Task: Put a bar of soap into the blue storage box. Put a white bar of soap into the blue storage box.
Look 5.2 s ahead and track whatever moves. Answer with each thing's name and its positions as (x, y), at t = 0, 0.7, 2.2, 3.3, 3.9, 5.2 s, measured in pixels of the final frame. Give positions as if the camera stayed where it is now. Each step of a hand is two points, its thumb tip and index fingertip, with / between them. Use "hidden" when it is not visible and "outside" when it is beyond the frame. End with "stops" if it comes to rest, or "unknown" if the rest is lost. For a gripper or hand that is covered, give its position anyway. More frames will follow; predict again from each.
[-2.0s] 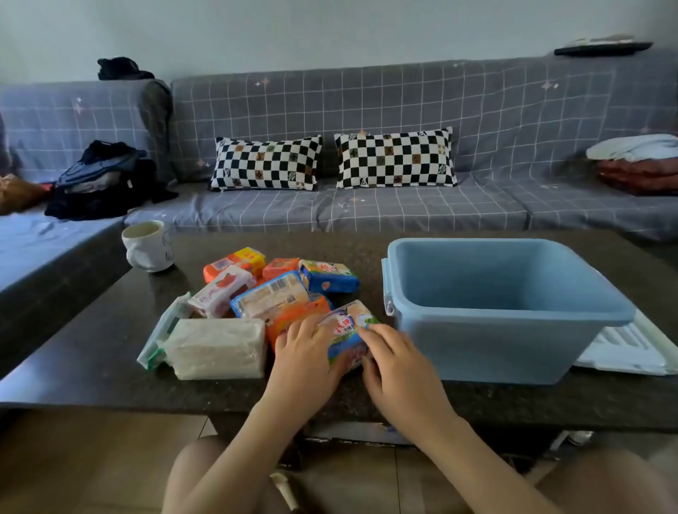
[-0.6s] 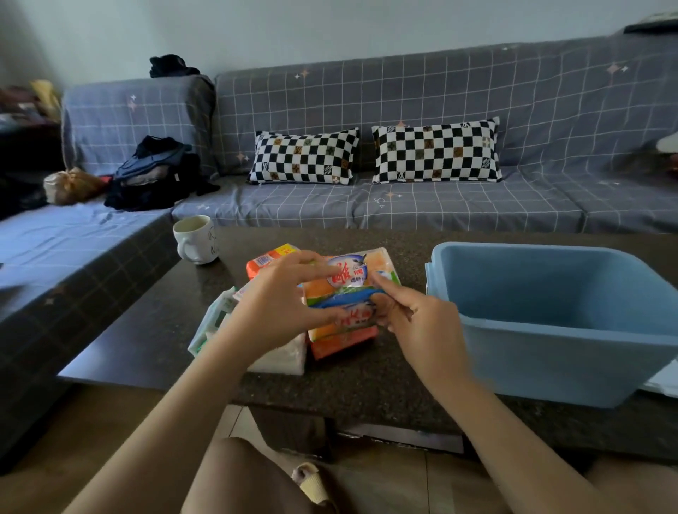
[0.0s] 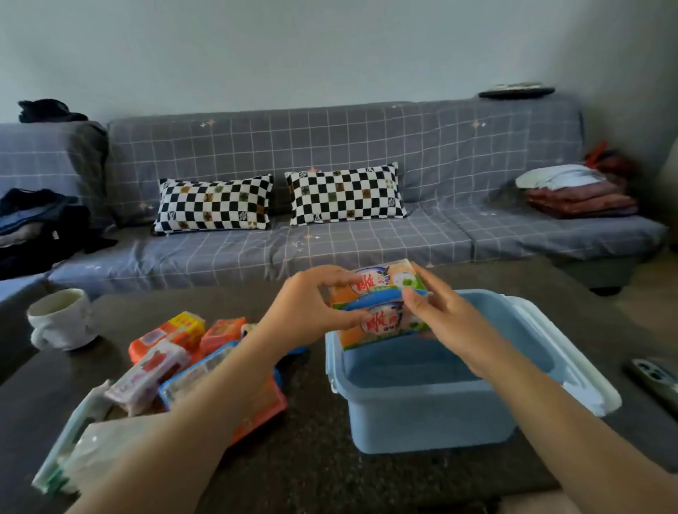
yellow, green and blue soap twin pack: (379, 302) (384, 353) (387, 369) stops
large white wrapped soap: (111, 447) (111, 447) (111, 447) (132, 455) (147, 425) (456, 321)
left hand: (369, 316)/(363, 278) (356, 313)/(355, 290) (292, 320)/(296, 299) (112, 436)/(85, 434) (116, 395)/(91, 388) (423, 326)/(417, 336)
right hand: (402, 289)/(402, 259) (390, 326)/(395, 347) (341, 309)/(335, 312) (171, 432)/(175, 436) (193, 389)/(203, 405) (476, 295)/(481, 304)

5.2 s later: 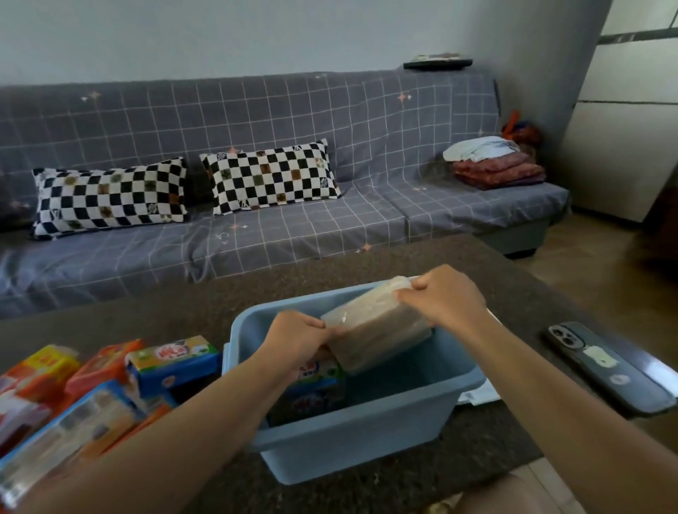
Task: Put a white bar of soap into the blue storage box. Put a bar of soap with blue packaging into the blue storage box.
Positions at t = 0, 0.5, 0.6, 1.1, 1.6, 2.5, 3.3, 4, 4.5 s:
yellow, green and blue soap twin pack: (312, 382) (312, 382) (312, 382) (312, 382) (312, 382) (302, 393) (308, 385) (280, 376) (280, 376)
large white wrapped soap: (376, 323) (372, 345) (371, 350) (370, 358) (371, 357) (371, 357) (375, 355) (404, 343) (404, 343)
left hand: (344, 330)/(339, 341) (351, 341)/(335, 354) (351, 344)/(334, 358) (340, 357)/(333, 356) (357, 366)/(338, 347) (345, 366)/(326, 366) (335, 369)/(322, 360) (238, 323)/(245, 323) (101, 392)/(114, 383)
right hand: (398, 288)/(406, 296) (398, 317)/(407, 320) (398, 322)/(405, 328) (387, 347)/(385, 342) (383, 360)/(368, 341) (382, 350)/(379, 323) (383, 351)/(381, 324) (277, 321)/(277, 316) (137, 378)/(146, 356)

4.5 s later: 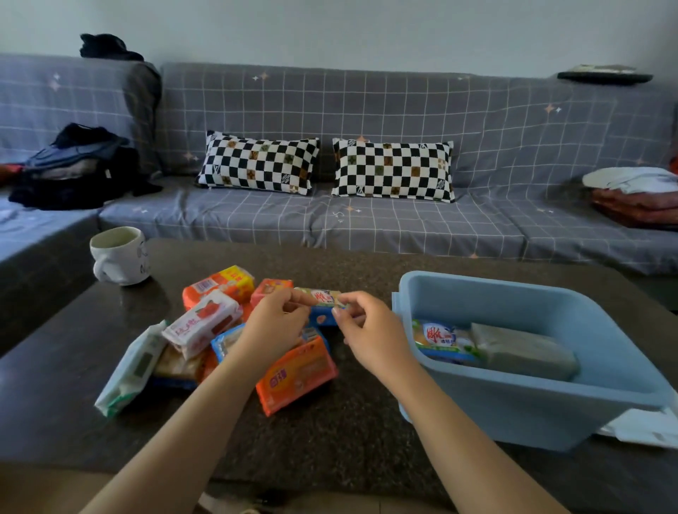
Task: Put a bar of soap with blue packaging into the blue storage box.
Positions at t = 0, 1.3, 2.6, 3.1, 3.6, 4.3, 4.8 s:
blue and yellow wrapped soap: (323, 304) (313, 281) (252, 315) (342, 278) (488, 317) (467, 363) (452, 375)
tan soap with blue-edged wrapper: (230, 341) (230, 341) (262, 343) (342, 319) (476, 354) hidden hidden
left hand: (304, 306)/(313, 302) (298, 270)/(284, 244) (223, 313)/(222, 308) (314, 254)/(317, 277) (466, 293)/(446, 309) (463, 351)/(442, 354) (465, 357)/(436, 350)
right hand: (335, 303)/(336, 290) (330, 289)/(326, 283) (275, 298)/(281, 296) (366, 261)/(369, 285) (508, 301)/(516, 313) (492, 368)/(497, 367) (481, 378)/(472, 387)

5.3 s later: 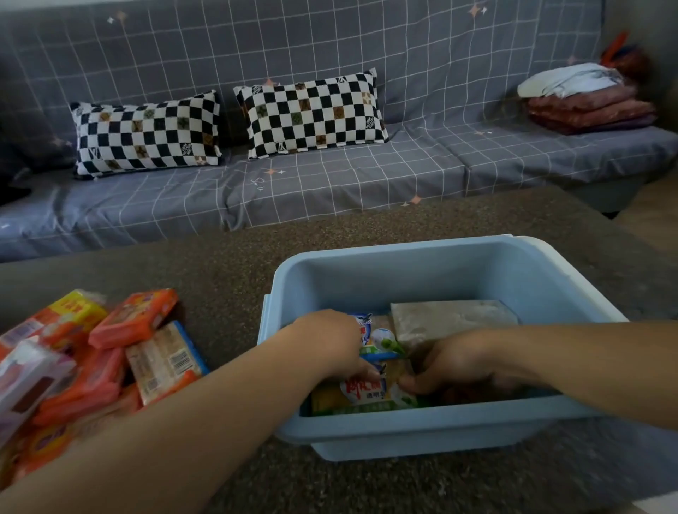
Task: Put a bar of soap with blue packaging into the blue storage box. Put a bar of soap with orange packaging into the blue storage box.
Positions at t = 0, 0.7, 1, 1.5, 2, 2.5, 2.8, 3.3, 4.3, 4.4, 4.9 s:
blue and yellow wrapped soap: (363, 389) (368, 369) stops
orange soap with purple logo: (186, 428) (186, 428) (186, 428) (168, 429) (172, 424) (121, 341) (131, 298) (134, 300) (29, 217) (115, 215) (452, 250)
red-orange wrapped soap: (133, 317) (133, 317) (133, 317) (133, 317) (133, 317) (133, 317) (132, 319) (130, 324) (23, 312) (113, 314) (456, 299)
left hand: (381, 368)/(347, 358) (258, 316)/(251, 333) (56, 428)/(66, 437) (76, 465)/(72, 452) (102, 456)/(79, 440) (51, 379)/(50, 377) (91, 320)/(87, 334) (122, 305)/(99, 319) outside (44, 230)/(47, 260) (412, 255)/(406, 266)
right hand: (396, 388)/(400, 399) (312, 315)/(306, 319) (80, 420)/(57, 416) (154, 420)/(161, 390) (161, 423)/(162, 371) (110, 324)/(130, 283) (120, 280)/(131, 254) (124, 282)/(141, 294) (156, 191)/(152, 230) (232, 187)/(232, 221) (495, 241)/(492, 241)

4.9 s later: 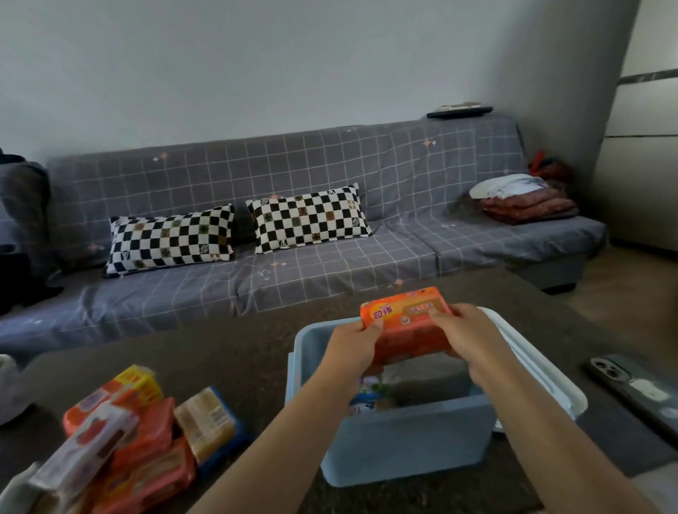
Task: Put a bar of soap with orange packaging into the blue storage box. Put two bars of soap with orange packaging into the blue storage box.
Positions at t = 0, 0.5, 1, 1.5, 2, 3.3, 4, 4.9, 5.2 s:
orange soap with purple logo: (405, 314) (418, 335) (416, 336) (413, 341) stops
red-orange wrapped soap: (409, 342) (420, 364) (418, 363) (405, 365) stops
orange and yellow Tide soap pack: (112, 397) (112, 397) (112, 397) (112, 397) (112, 397) (117, 344) (346, 326) (442, 387) (443, 396)
left hand: (381, 317)/(380, 326) (407, 340)/(392, 345) (406, 336)/(394, 351) (333, 323)/(339, 314) (187, 369)/(192, 356) (92, 348)/(95, 342) (323, 324)/(321, 311) (413, 378)/(405, 382) (413, 394)/(409, 390)
right hand: (428, 307)/(431, 308) (439, 339)/(447, 338) (435, 337)/(454, 329) (379, 325)/(377, 303) (213, 363)/(209, 347) (143, 326)/(158, 321) (373, 305)/(383, 302) (446, 374)/(456, 364) (454, 381)/(460, 370)

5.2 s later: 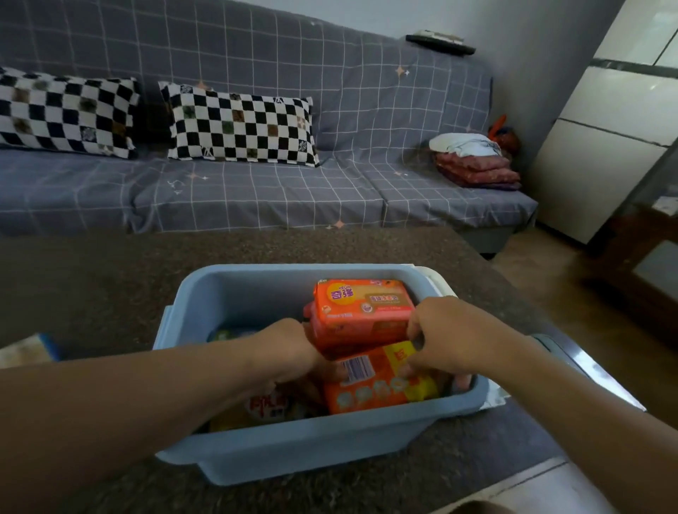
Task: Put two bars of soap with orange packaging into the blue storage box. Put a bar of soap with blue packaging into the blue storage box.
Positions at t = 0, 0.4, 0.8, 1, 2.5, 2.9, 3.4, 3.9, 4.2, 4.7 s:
orange and yellow Tide soap pack: (379, 378) (366, 395) (354, 384) (354, 384) (354, 384) (354, 384) hidden hidden hidden hidden
yellow soap with blue-edged wrapper: (27, 353) (27, 353) (27, 353) (27, 353) (14, 389) outside outside outside outside outside
left hand: (344, 376)/(339, 369) (346, 380)/(335, 377) (330, 328)/(318, 362) (290, 330)/(294, 353) outside outside outside outside outside outside
right hand: (398, 365)/(407, 350) (383, 363)/(382, 356) (370, 351)/(366, 342) (331, 355)/(322, 347) (42, 391)/(54, 378) outside outside outside outside outside/(83, 494)

